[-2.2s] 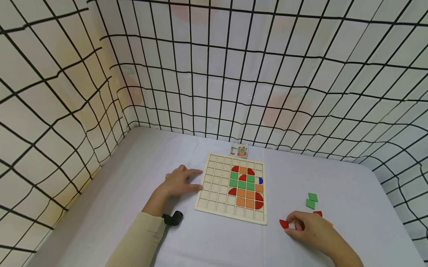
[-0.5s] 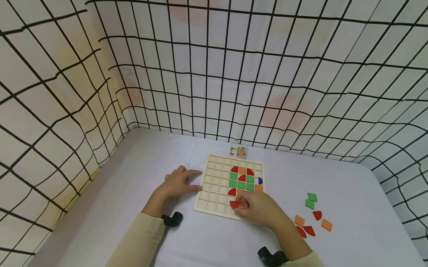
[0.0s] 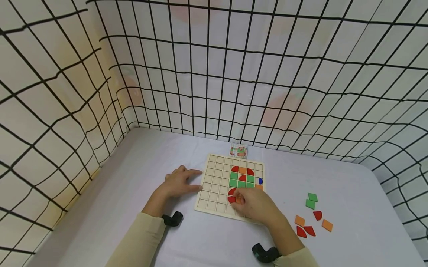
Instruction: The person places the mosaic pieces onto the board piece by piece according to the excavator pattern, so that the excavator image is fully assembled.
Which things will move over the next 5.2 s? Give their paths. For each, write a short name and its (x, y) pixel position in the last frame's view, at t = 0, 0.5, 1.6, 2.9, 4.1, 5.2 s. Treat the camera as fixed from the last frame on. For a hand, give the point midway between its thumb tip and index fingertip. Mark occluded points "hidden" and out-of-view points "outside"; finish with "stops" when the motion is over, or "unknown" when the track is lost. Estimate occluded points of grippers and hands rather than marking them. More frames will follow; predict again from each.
orange square mosaic piece: (300, 221) (300, 221) hidden (300, 220) (287, 213) (250, 191)
right hand: (235, 202) (235, 201) (252, 197) (304, 222) (291, 215) (254, 192)

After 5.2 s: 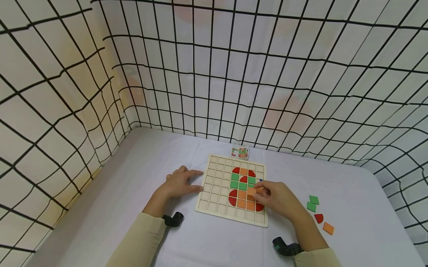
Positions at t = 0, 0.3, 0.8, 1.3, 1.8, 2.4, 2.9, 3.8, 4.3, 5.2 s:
orange square mosaic piece: (251, 192) (243, 186) (229, 176) stops
green square mosaic piece: (314, 200) (314, 200) (314, 200) (314, 200) (314, 200) (314, 200) (314, 200) (314, 200) (313, 198) (300, 193)
right hand: (256, 194) (247, 187) (232, 178) (232, 176) (231, 176) (239, 178) (269, 184) (322, 196) (318, 198) (304, 194)

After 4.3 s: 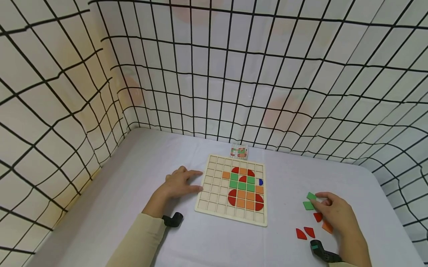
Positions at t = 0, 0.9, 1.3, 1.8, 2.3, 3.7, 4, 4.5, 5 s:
green square mosaic piece: (312, 197) (298, 192) (288, 189) (275, 184) (261, 180) (220, 174) stops
right hand: (316, 197) (302, 193) (293, 191) (280, 186) (265, 182) (223, 176) stops

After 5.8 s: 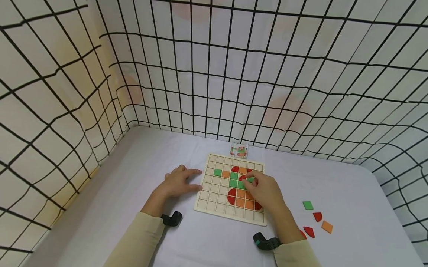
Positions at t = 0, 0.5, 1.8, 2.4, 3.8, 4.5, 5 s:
red quarter-circle mosaic piece: (318, 217) hidden (315, 213) (306, 211) (298, 208) (278, 201) (259, 193)
right hand: (247, 179) (279, 190) (317, 213) (307, 211) (302, 210) (281, 204) (264, 195)

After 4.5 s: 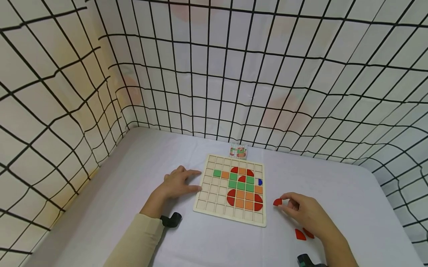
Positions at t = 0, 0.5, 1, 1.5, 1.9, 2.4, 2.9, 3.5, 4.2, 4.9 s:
red quarter-circle mosaic piece: (278, 202) (259, 194) (238, 183) (218, 180) (210, 174) stops
right hand: (281, 205) (263, 195) (241, 185) (222, 180) (214, 175) (213, 172) (213, 171) (216, 170) (250, 179) (227, 178)

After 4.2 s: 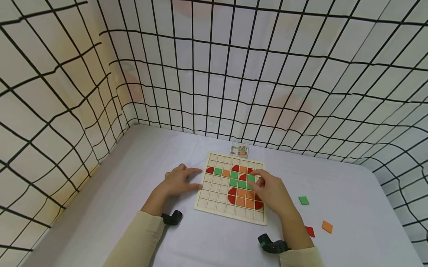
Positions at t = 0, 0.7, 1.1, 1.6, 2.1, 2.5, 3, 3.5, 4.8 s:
green square mosaic piece: (304, 200) (304, 200) (304, 200) (304, 200) (304, 200) (304, 200) (304, 200) (302, 199) (296, 195)
right hand: (251, 178) (228, 176) (212, 171) (217, 169) (255, 175) (289, 184) (314, 193) (308, 201) (300, 196)

